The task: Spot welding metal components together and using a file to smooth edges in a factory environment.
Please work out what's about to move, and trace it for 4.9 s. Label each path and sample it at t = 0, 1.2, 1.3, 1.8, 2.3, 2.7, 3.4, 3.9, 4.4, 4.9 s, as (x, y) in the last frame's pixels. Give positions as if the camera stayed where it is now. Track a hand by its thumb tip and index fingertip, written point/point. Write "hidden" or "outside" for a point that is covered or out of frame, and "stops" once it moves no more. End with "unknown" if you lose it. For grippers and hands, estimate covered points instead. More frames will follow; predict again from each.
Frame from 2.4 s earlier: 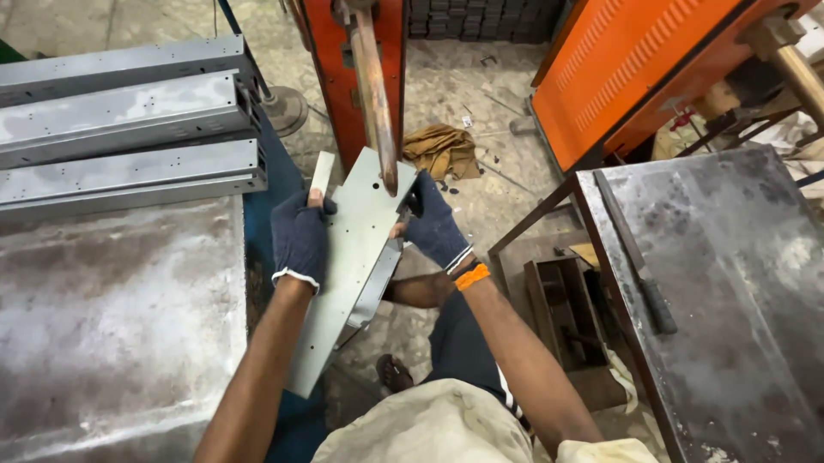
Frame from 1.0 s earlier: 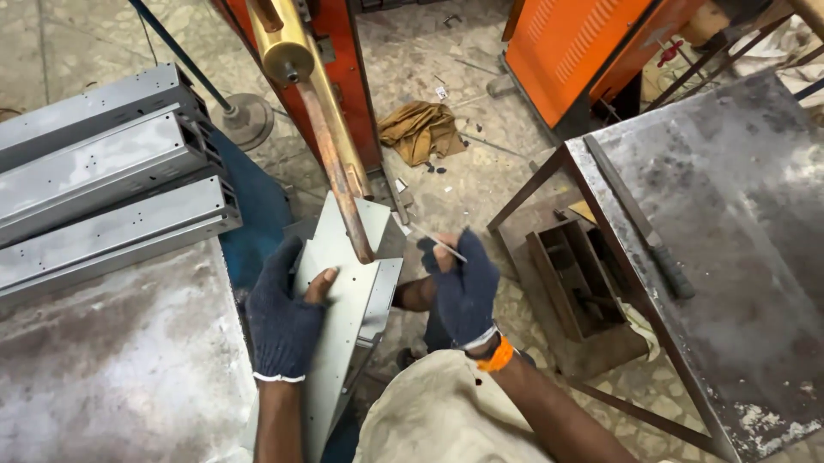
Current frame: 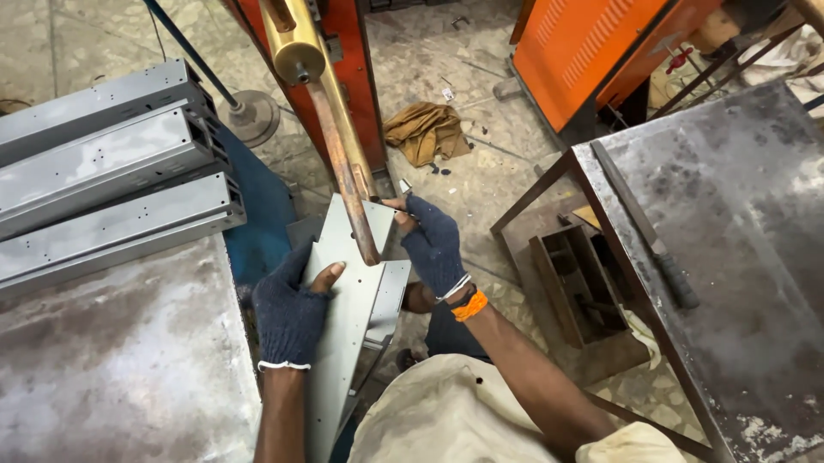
grey sheet-metal frame with vents: (345, 322) (342, 328) (341, 329) (341, 331) (337, 335) (335, 338) (343, 338) (344, 344) (344, 349) (347, 342)
small flat metal strip: (397, 210) (388, 207) (390, 209) (390, 208) (389, 220) (388, 226) (395, 228) stops
left hand: (341, 267)/(312, 242) (340, 266)/(313, 241) (340, 266)/(311, 241) (337, 266)/(313, 242) (335, 273)/(311, 246) (335, 278)/(308, 254) (341, 271)/(326, 241) stops
right hand: (400, 214)/(390, 203) (390, 210)/(379, 201) (396, 217)/(388, 201) (368, 246)/(390, 202) (369, 263)/(387, 214) (365, 272)/(388, 220) (392, 237)/(382, 227) (397, 232)/(390, 222) (393, 232)/(385, 222) (391, 227)/(381, 221)

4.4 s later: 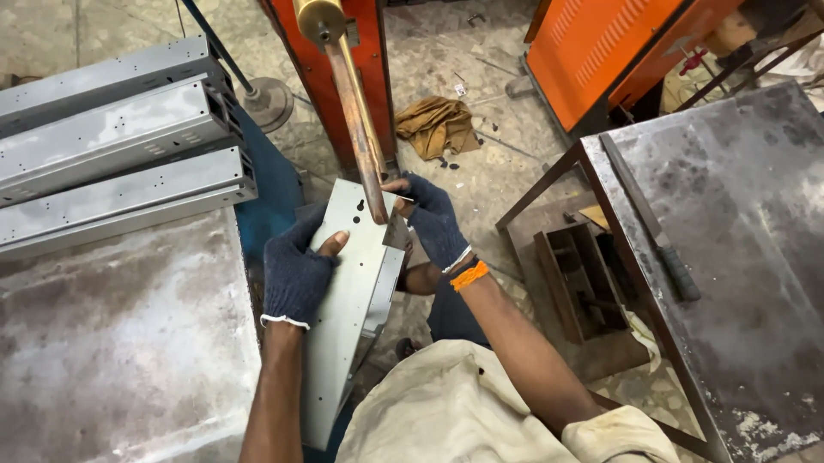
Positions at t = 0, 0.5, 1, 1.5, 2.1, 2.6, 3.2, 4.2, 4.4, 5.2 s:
grey sheet-metal frame with vents: (341, 309) (344, 302) (343, 306) (342, 310) (344, 313) (339, 307) (319, 290) (335, 283) (342, 290) (345, 294)
small flat metal strip: (398, 197) (398, 193) (397, 194) (397, 191) (400, 197) (400, 198) (404, 201) (400, 176) stops
left hand: (344, 232)/(330, 209) (347, 229)/(330, 208) (346, 232)/(331, 210) (346, 234)/(331, 210) (346, 235)/(334, 214) (347, 235)/(332, 211) (336, 212)/(330, 200) (338, 198)/(335, 194) (336, 202)/(333, 197) (340, 207)/(337, 201)
right hand: (395, 201)/(388, 192) (393, 195)/(383, 191) (392, 194)/(382, 188) (396, 197)/(384, 184) (400, 211)/(390, 193) (367, 252)/(393, 193) (368, 229)/(400, 194) (385, 215)/(402, 175) stops

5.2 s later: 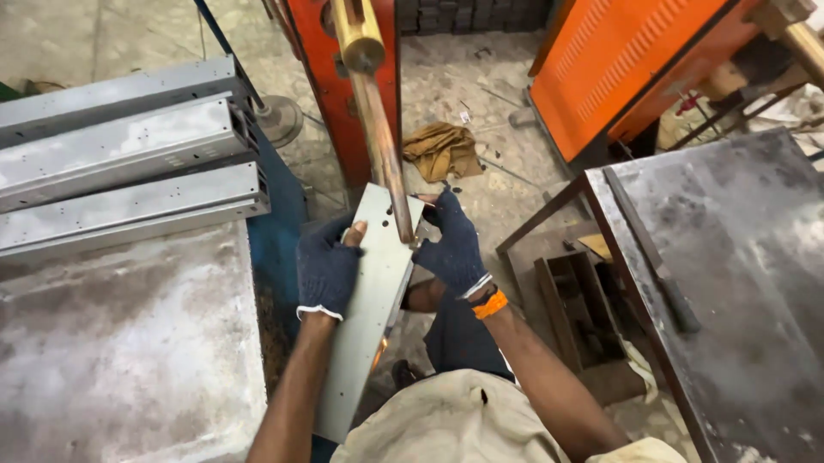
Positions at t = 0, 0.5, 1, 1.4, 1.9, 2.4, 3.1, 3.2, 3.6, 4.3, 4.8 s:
grey sheet-metal frame with vents: (363, 309) (320, 300) (317, 302) (318, 306) (348, 326) (363, 368) (429, 405) (445, 408) (442, 381) (572, 394) (677, 382)
small flat metal strip: (422, 202) (417, 223) hidden hidden hidden (449, 287) (528, 351) (539, 366) (540, 333) (535, 263) (578, 237)
left hand: (363, 223)/(359, 217) (345, 216)/(335, 221) (349, 217)/(337, 221) (347, 221)/(330, 234) (354, 247)/(350, 253) (383, 296)/(378, 305) (522, 358)/(510, 330) (541, 371)/(531, 345) (551, 354)/(531, 358) (549, 269)/(544, 258) (601, 230)/(588, 227)
right hand: (404, 239)/(422, 197) (398, 273)/(412, 224) (413, 269)/(421, 239) (420, 272)/(425, 255) (429, 261)/(431, 235) (463, 303)/(460, 287) (557, 365)/(561, 354) (569, 380)/(575, 368) (602, 436)/(588, 399) (625, 386)/(638, 404) (751, 338)/(781, 377)

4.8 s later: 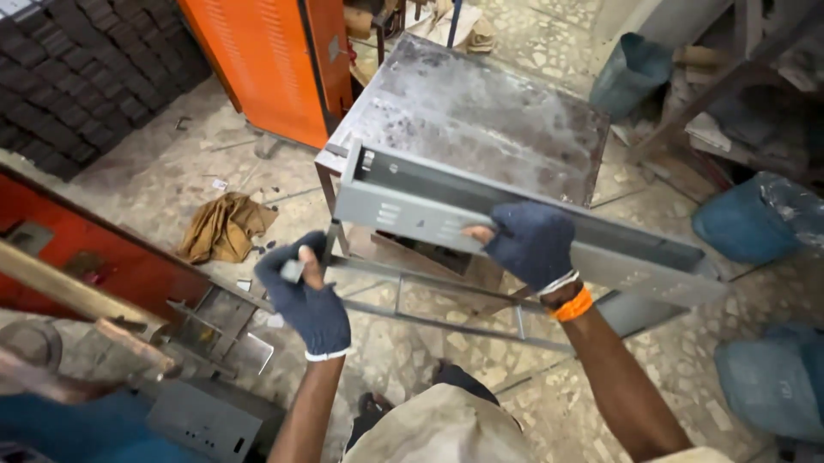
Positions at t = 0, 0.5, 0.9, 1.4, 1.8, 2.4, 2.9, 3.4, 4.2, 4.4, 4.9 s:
grey sheet-metal frame with vents: (502, 264) (491, 41) outside outside outside (329, 142) stops
long flat file with dark handle: (336, 150) (336, 150) (336, 150) (336, 150) (336, 150) (360, 152) (149, 306) (123, 382) (109, 410) (98, 436) (123, 458)
small flat metal strip: (295, 269) (356, 197) (383, 171) (388, 152) (392, 154) (315, 276) (233, 367) outside outside outside outside
left hand: (304, 248)/(298, 252) (375, 192)/(361, 194) (402, 167)/(387, 175) (405, 151)/(393, 156) (408, 152)/(397, 158) (314, 249)/(330, 257) outside outside outside outside outside
right hand: (464, 229)/(505, 235) (430, 70)/(466, 64) (476, 45)/(470, 26) (490, 2)/outside (464, 25)/outside (403, 204)/(399, 192) (284, 290)/(256, 268) (223, 306)/(187, 302) (193, 342)/(164, 339) (178, 370)/(169, 364) (186, 390)/(158, 397)

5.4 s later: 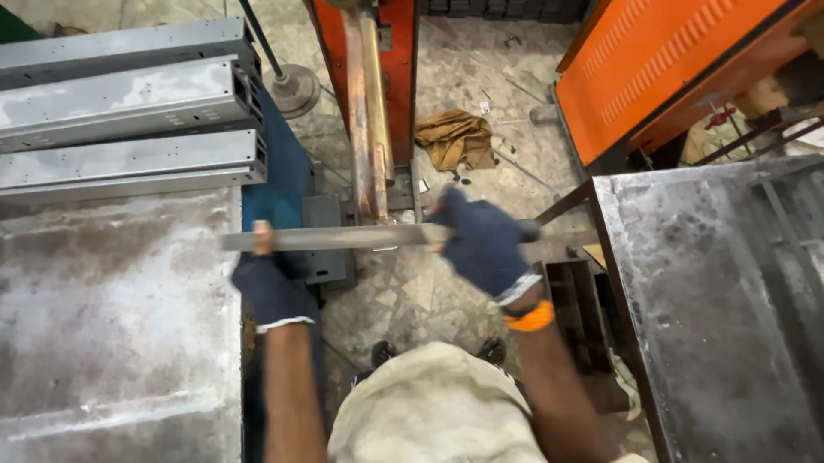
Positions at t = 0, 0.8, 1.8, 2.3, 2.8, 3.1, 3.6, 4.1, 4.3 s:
long flat file with dark handle: (380, 237) (369, 225) (336, 236) (356, 228) (410, 240) (386, 258) (378, 218) (375, 206) (382, 217)
left hand: (260, 223)/(270, 248) (251, 211)/(263, 234) (232, 227)/(238, 242) (254, 216)/(264, 231) (308, 210)/(317, 221) (320, 173)/(331, 185) (334, 111)/(349, 135) (360, 92)/(365, 106) (359, 131)/(363, 149)
right hand: (426, 238)/(437, 207) (419, 229)/(431, 202) (391, 238)/(399, 218) (404, 230)/(413, 215) (463, 243)/(475, 233) (428, 317)/(441, 302) (421, 312)/(414, 262) (384, 282)/(384, 245) (423, 310)/(415, 267)

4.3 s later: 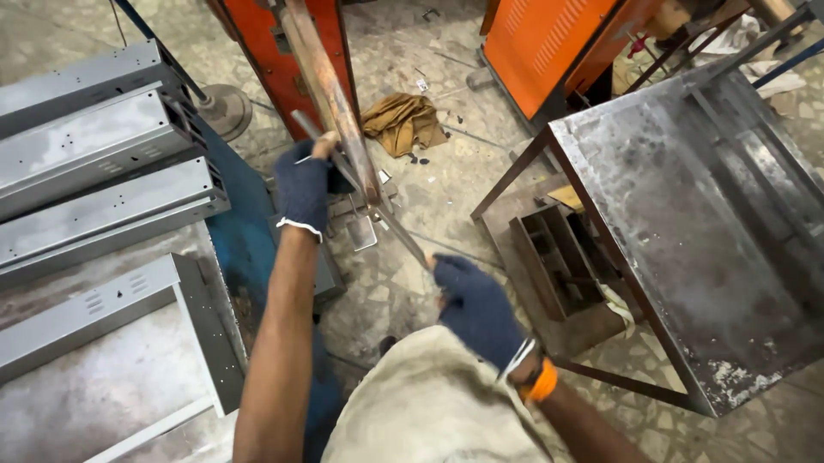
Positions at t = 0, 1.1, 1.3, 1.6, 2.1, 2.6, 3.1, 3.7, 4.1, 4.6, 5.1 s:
long flat file with dark handle: (382, 215) (397, 166) (372, 165) (382, 162) (455, 201) (430, 229) (376, 229) (562, 254) (623, 210) (604, 173) (627, 179)
left hand: (327, 135)/(335, 153) (320, 267)/(328, 255) (330, 285)/(336, 267) (325, 271)/(332, 256) (330, 207)/(329, 207) (308, 206)/(316, 216) (265, 196)/(281, 215) (483, 227)/(482, 226) (523, 208)/(526, 211) (528, 200)/(530, 210) (514, 210)/(514, 218)
right hand: (443, 296)/(425, 256) (434, 137)/(409, 141) (393, 130)/(395, 138) (392, 129)/(401, 142) (531, 201)/(509, 189) (503, 249)/(486, 225) (445, 256)/(433, 235) (581, 302)/(596, 287) (626, 255)/(636, 256) (612, 206)/(617, 202) (593, 195)/(603, 182)

